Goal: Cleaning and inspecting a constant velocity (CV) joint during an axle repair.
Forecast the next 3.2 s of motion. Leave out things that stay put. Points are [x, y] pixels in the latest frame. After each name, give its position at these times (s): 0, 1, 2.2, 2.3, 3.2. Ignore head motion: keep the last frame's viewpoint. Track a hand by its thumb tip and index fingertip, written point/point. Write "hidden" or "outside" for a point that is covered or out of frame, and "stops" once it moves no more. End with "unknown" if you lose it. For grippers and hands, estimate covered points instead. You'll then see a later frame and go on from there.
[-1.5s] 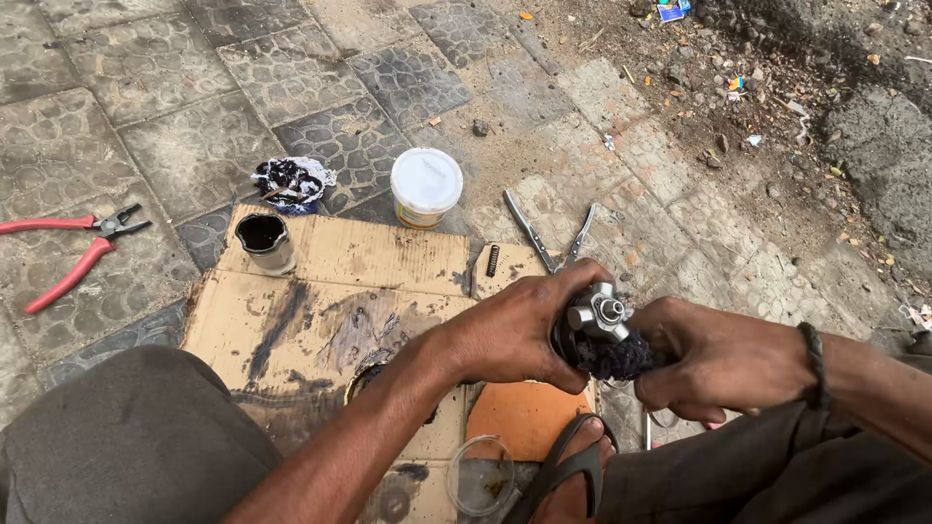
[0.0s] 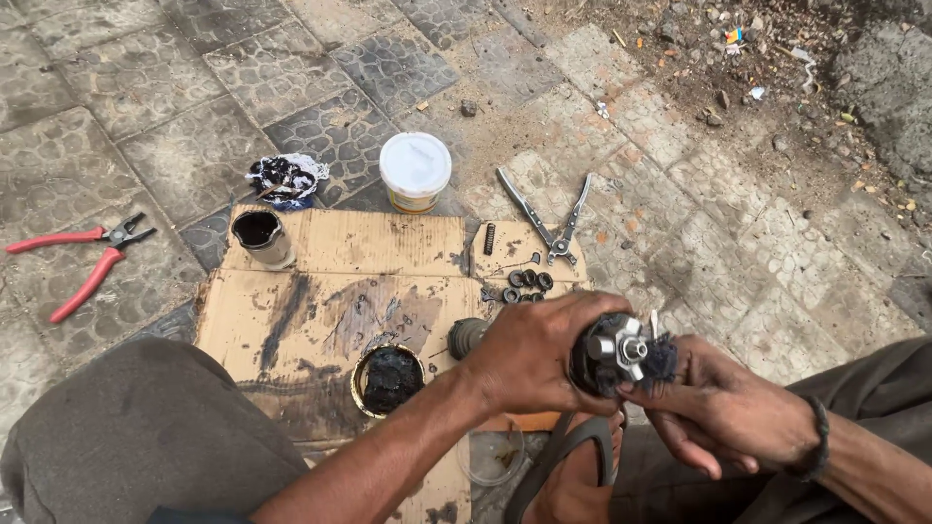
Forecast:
axle shaft with CV joint and black boot: [612, 357] [614, 313] [539, 273] [539, 278] [556, 283]
black greasy rag: [655, 362] [673, 351] [826, 221] [712, 272] [652, 320]
left hand: [622, 419]/[621, 312] [620, 376]/[613, 269] [556, 334]/[567, 249] [549, 341]/[567, 256] [548, 349]/[571, 249]
right hand: [636, 384]/[677, 443] [653, 353]/[653, 379] [872, 259]/[841, 235] [773, 271]/[784, 237] [667, 294]/[665, 303]

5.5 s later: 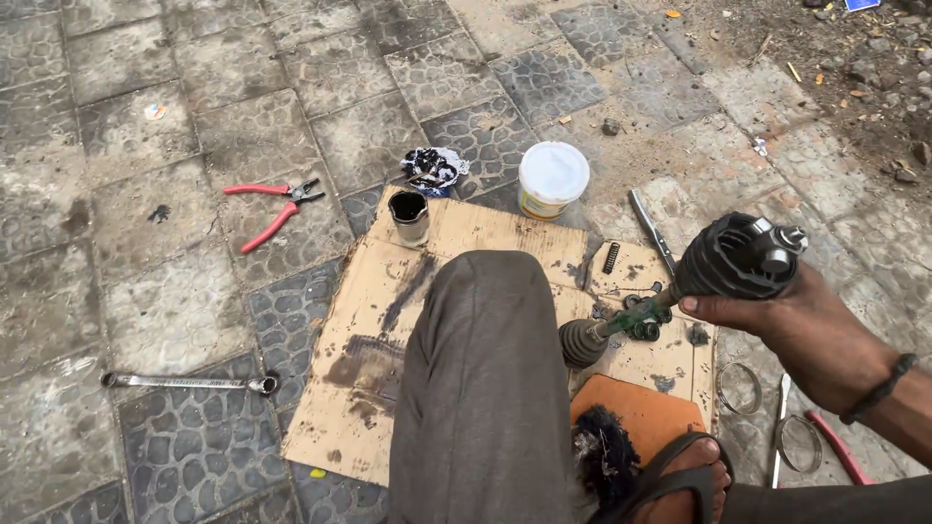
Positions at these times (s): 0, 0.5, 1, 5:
axle shaft with CV joint and black boot: [721, 265] [675, 243] [648, 272] hidden
right hand: [689, 307]/[694, 266] [651, 304]/[651, 253] [630, 332]/[626, 286] unknown

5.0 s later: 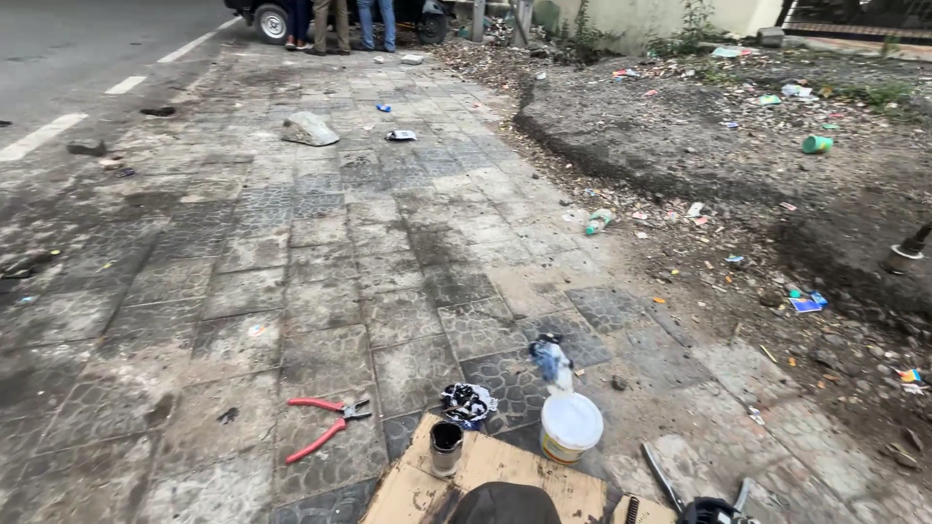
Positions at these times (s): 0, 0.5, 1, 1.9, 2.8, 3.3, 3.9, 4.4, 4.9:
axle shaft with CV joint and black boot: hidden hidden outside hidden hidden hidden [656, 482] [630, 451] [647, 462]
blue and white rag: [550, 360] [550, 360] [550, 360] [550, 360] [550, 360] [578, 335] [741, 361] outside outside
metal cup-shaped joint housing: [446, 447] [446, 447] [446, 447] [496, 369] [466, 363] [470, 384] stops

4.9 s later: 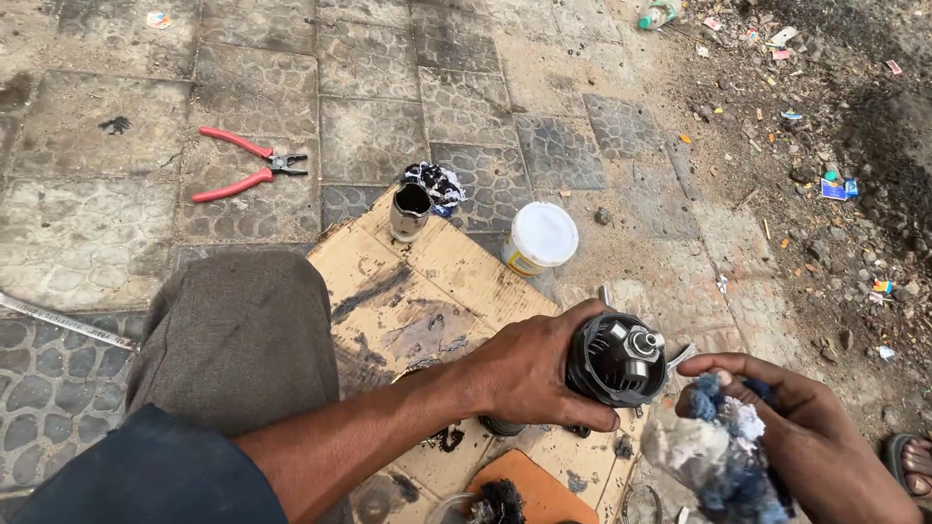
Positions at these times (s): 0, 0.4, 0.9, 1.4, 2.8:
axle shaft with CV joint and black boot: [615, 360] [619, 362] [620, 361] [621, 365] [637, 379]
blue and white rag: [717, 448] [718, 414] [765, 408] [779, 368] [728, 331]
left hand: [603, 431]/[609, 323] [605, 431]/[613, 327] [605, 430]/[614, 326] [609, 436]/[620, 331] [619, 448]/[628, 347]
right hand: [723, 381]/[698, 371] [707, 401]/[696, 343] [767, 350]/[762, 389] [816, 326]/[795, 304] [694, 297]/[702, 288]

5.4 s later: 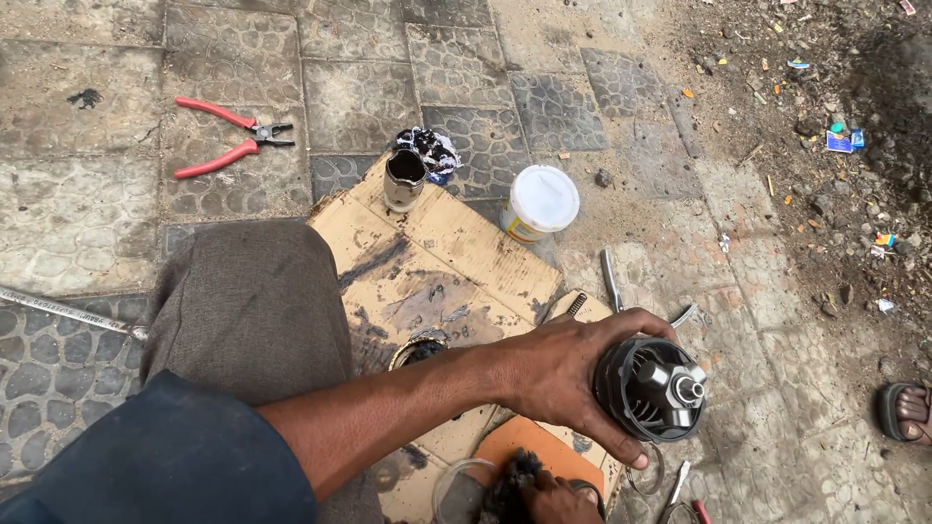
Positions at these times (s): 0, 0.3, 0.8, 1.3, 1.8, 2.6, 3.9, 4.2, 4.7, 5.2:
axle shaft with CV joint and black boot: [650, 389] [654, 378] [648, 341] [651, 362] [649, 367] [665, 399] [661, 325] [660, 318] [691, 330] [676, 354]
black greasy rag: [514, 483] [584, 456] [735, 381] [731, 390] [711, 476] hidden hidden [481, 438] [542, 468] [542, 468]
left hand: [638, 471]/[664, 353] [648, 463]/[687, 341] [641, 411]/[660, 307] [634, 429]/[675, 329] [631, 429]/[667, 342] [640, 455]/[690, 364] [649, 392]/[671, 298] [657, 391]/[671, 297] [667, 361]/[684, 274] [672, 430]/[700, 320]
right hand: [540, 496]/[535, 480] [602, 448]/[606, 418] [801, 364]/[819, 344] [793, 393]/[800, 395] [771, 492]/[762, 465] [689, 515]/[660, 431] [442, 381]/[460, 359] [474, 418]/[501, 391] [709, 388]/[762, 340] [725, 424]/[732, 373]

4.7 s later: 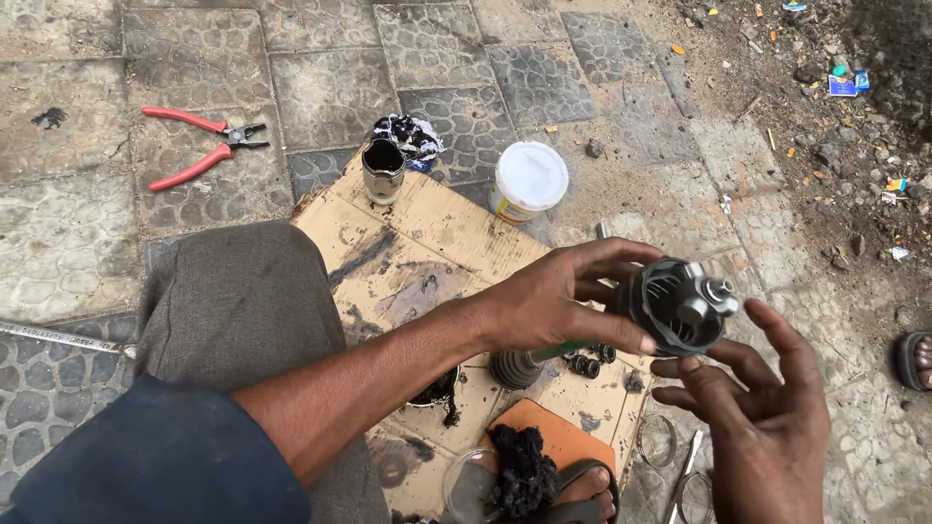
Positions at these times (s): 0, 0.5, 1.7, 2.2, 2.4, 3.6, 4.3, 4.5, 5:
axle shaft with CV joint and black boot: [667, 309] [652, 334] [633, 352] [622, 287] [616, 286] [640, 353] [620, 336] [628, 344] [607, 348]
black greasy rag: [521, 469] [521, 469] [521, 469] [521, 469] [521, 469] [698, 418] [667, 352] [816, 377] [631, 333]
left hand: [639, 343]/[661, 250] [649, 412]/[677, 297] [621, 415]/[660, 314] [613, 357]/[626, 232] [609, 355]/[635, 249] [610, 422]/[672, 344] [604, 407]/[656, 329] [608, 409]/[651, 332] [608, 420]/[642, 383]
right hand: [691, 364]/[744, 312] [709, 400]/[715, 348] [684, 488]/[644, 400] [442, 398]/[452, 388] [432, 363]/[441, 344] [710, 429]/[720, 384] [661, 386]/[690, 334] [799, 359]/[785, 329] [675, 352]/[673, 295]

